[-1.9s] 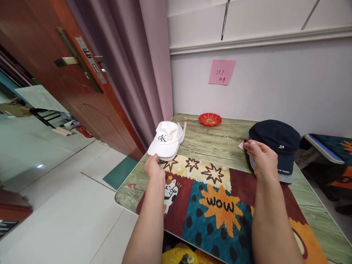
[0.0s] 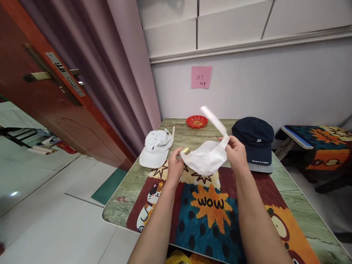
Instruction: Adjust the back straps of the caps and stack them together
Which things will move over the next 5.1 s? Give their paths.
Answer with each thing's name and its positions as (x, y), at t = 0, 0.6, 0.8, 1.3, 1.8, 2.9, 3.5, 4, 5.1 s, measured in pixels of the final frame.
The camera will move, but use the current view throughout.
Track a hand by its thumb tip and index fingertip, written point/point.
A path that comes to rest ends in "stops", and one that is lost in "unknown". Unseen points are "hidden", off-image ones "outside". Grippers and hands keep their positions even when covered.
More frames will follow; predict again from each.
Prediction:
white CK logo cap: (206, 158) (206, 159) (203, 162) (204, 165) (199, 168) stops
left hand: (188, 157)/(185, 150) (195, 167)/(195, 166) (195, 161)/(195, 161) (193, 160)/(190, 158) (193, 161)/(189, 161) (187, 155)/(184, 154) (188, 156)/(187, 153) (190, 158)/(189, 156) (192, 159)/(192, 160)
right hand: (221, 144)/(220, 142) (217, 149)/(210, 148) (202, 163)/(204, 161) (214, 151)/(210, 153) (193, 159)/(193, 165) (195, 154)/(193, 157) (195, 157)/(194, 160) (196, 159)/(198, 161) (193, 161)/(197, 163)

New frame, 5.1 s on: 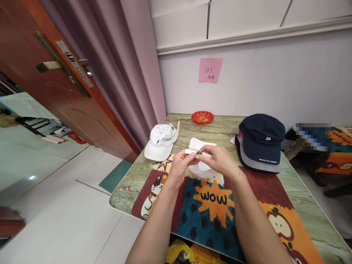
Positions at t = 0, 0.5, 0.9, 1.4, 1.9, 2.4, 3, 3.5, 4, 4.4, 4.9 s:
white CK logo cap: (202, 161) (202, 161) (202, 159) (202, 157) (206, 156) (185, 143) (248, 100) (270, 127) (265, 133) (264, 131) (263, 136)
left hand: (198, 153)/(196, 154) (192, 153)/(189, 154) (191, 161)/(189, 154) (191, 158)/(188, 158) (181, 150)/(193, 150) (171, 144)/(177, 138) (186, 148)/(193, 150) (195, 158)/(195, 159) (194, 159)/(194, 160) (194, 159)/(194, 159) (186, 155)/(185, 158)
right hand: (198, 155)/(201, 157) (200, 152)/(204, 157) (213, 144)/(209, 146) (213, 158)/(208, 154) (229, 136)/(223, 133) (210, 144)/(206, 147) (259, 128)/(260, 124) (285, 143)/(285, 141) (284, 149)/(284, 148) (262, 142)/(288, 140) (262, 136)/(271, 133)

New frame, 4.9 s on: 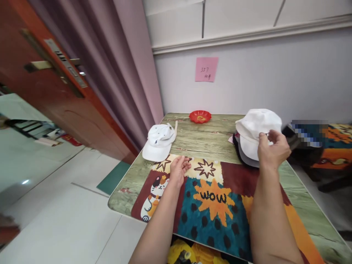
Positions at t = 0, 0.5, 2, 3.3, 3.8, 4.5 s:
white cap with polo logo: (159, 142) (156, 144) (207, 154) (205, 142) (201, 161) (200, 163)
left hand: (184, 155)/(183, 158) (157, 158)/(154, 163) (189, 158)/(191, 155) (190, 152)/(187, 146) (194, 161)/(192, 159) (197, 154)/(189, 151)
right hand: (258, 135)/(267, 132) (206, 146)/(206, 147) (220, 135)/(214, 135) (220, 145)/(215, 140) (209, 160)/(209, 158) (200, 162)/(194, 158)

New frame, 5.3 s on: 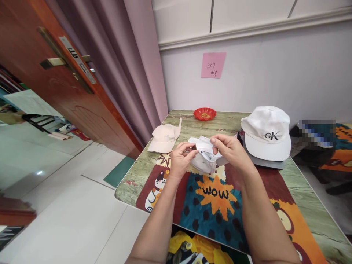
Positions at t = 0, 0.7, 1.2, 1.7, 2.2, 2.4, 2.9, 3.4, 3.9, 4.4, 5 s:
left hand: (198, 151)/(195, 146) (200, 151)/(197, 147) (201, 152)/(198, 148) (200, 153)/(199, 150) (200, 153)/(198, 149) (199, 153)/(198, 149) (198, 153)/(198, 149) (197, 156)/(201, 152) (201, 152)/(195, 148) stops
right hand: (211, 139)/(213, 149) (205, 146)/(211, 155) (206, 149)/(212, 157) (204, 150)/(206, 155) (204, 150)/(204, 154) (203, 148)/(204, 153) (202, 150)/(202, 153) (204, 152)/(202, 155) (201, 150)/(201, 153) stops

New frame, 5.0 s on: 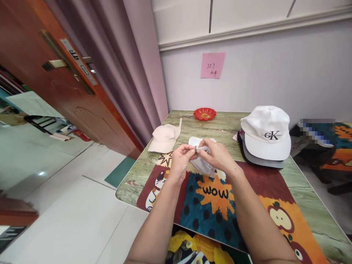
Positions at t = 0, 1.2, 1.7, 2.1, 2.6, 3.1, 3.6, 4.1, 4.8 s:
left hand: (198, 150)/(194, 150) (201, 150)/(197, 150) (197, 149)/(195, 151) (197, 154)/(197, 157) (199, 158)/(199, 157) (200, 160)/(197, 159) (197, 154)/(197, 156) (191, 162)/(193, 157) (173, 143)/(181, 138)
right hand: (200, 150)/(201, 150) (205, 151)/(205, 155) (208, 148)/(212, 156) (208, 152)/(208, 155) (207, 152)/(208, 154) (213, 152)/(212, 153) (225, 155)/(218, 143) (215, 150)/(211, 149) (215, 144)/(203, 140)

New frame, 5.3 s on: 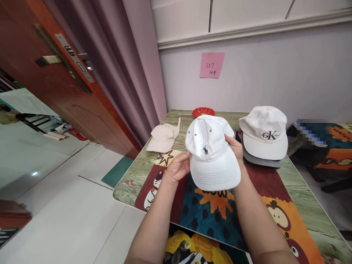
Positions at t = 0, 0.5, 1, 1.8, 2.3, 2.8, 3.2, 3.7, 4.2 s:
white cap with polo logo: (212, 151) (187, 134) (276, 84) (267, 124) (266, 128) stops
pale pink cap: (163, 137) (163, 137) (163, 137) (163, 137) (163, 137) (163, 138) (188, 128) (207, 127) (208, 154)
left hand: (190, 152)/(194, 150) (178, 140)/(174, 134) (188, 146)/(190, 145) (188, 149)/(189, 147) (167, 150)/(165, 150) (161, 144)/(164, 144) (187, 154)/(183, 151) (194, 156)/(191, 151) (181, 144)/(186, 144)
right hand: (222, 134)/(209, 132) (209, 137)/(206, 135) (279, 125)/(283, 120) (259, 138)/(284, 133) (258, 130)/(259, 127) (224, 134)/(222, 135) (218, 130)/(212, 136) (231, 128)/(229, 126) (222, 146)/(219, 144)

